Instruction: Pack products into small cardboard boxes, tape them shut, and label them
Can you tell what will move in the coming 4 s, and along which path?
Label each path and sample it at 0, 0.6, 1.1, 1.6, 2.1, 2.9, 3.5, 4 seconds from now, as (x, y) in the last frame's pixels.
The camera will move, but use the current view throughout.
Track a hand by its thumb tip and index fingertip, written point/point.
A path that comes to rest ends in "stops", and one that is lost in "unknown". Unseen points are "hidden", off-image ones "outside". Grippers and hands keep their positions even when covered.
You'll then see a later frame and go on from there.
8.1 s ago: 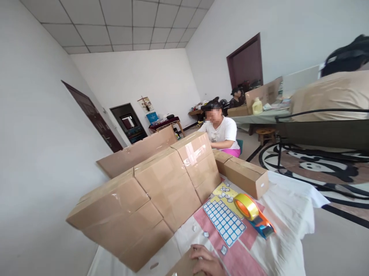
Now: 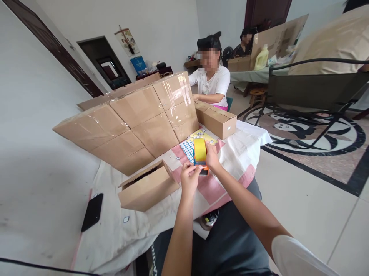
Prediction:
tape dispenser with yellow roll: (201, 155) (197, 154) (204, 152) (211, 150) (216, 148) stops
strip of clear tape: hidden (198, 183) (186, 191) (172, 200) (155, 211) (137, 182) (149, 178) (157, 181)
left hand: (201, 165)/(202, 168) (198, 188)/(200, 192) (165, 217)/(168, 214) (161, 225)/(160, 221) (152, 220)/(140, 218) (130, 190)/(130, 179) (132, 205)/(147, 188) (160, 193)/(157, 179)

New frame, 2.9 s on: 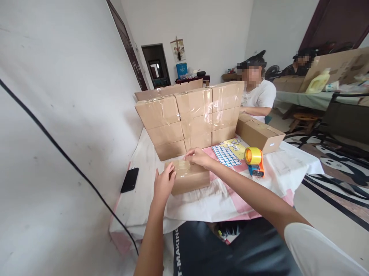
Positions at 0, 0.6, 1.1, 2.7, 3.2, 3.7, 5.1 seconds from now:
small cardboard box: (187, 176) (187, 176) (186, 176) hidden (245, 139) stops
small cardboard box: hidden hidden hidden hidden (145, 131) (121, 136) hidden
strip of clear tape: (182, 166) (188, 167) (195, 171) hidden hidden hidden hidden
left hand: (174, 171)/(174, 162) (173, 185)/(187, 174) (193, 184)/(193, 170) unknown
right hand: (183, 158)/(184, 160) (190, 157)/(190, 151) (208, 197)/(209, 161) unknown

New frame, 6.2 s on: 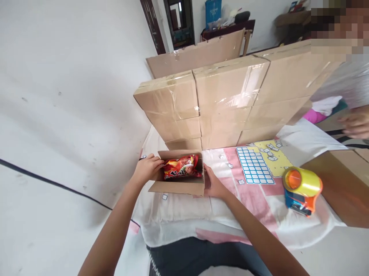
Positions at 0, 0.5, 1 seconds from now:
small cardboard box: (179, 175) (184, 173) (192, 174)
red instant noodle packet: (182, 167) (190, 171) (190, 171)
left hand: (166, 164)/(167, 165) (150, 184)/(149, 163) (174, 193)/(170, 173)
right hand: (199, 193)/(203, 163) (208, 187)/(209, 164) (223, 179)/(210, 169)

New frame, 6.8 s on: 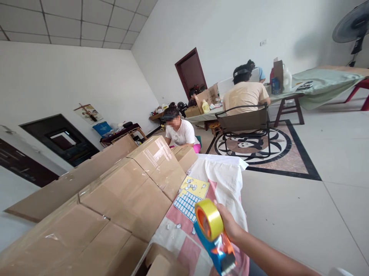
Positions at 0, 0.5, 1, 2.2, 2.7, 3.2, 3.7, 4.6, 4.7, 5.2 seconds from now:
tape dispenser with yellow roll: (213, 234) (234, 223) (211, 199) stops
small cardboard box: (160, 264) (160, 264) (160, 264) outside outside outside outside outside stops
right hand: (214, 199)/(208, 214) (226, 203)/(227, 213) (206, 196)/(211, 190) outside outside (147, 265)/(147, 268) (152, 232)/(153, 220) (201, 212)/(204, 212) (202, 216)/(204, 217) (209, 210)/(211, 214)

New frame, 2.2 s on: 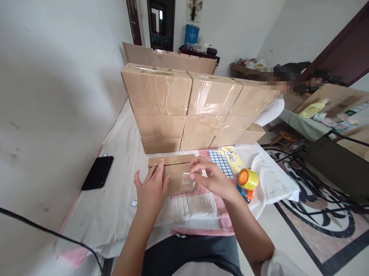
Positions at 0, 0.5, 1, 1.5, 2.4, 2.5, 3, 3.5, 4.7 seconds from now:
sheet of blue-bordered labels: (221, 163) (221, 163) (221, 163) (221, 163) (221, 163) (226, 168) (226, 166) (257, 168) (256, 216)
strip of clear tape: (186, 180) (184, 170) (180, 168) (181, 173) stops
left hand: (166, 174)/(165, 161) (171, 186)/(170, 174) (173, 188)/(171, 173) (192, 187)/(197, 178) unknown
right hand: (189, 175)/(191, 178) (192, 165)/(193, 168) (188, 165)/(188, 167) (197, 153)/(204, 148) (248, 186)/(247, 188) (247, 188)/(245, 190) (257, 193)/(252, 196) (273, 178)/(278, 168) (266, 187)/(252, 184)

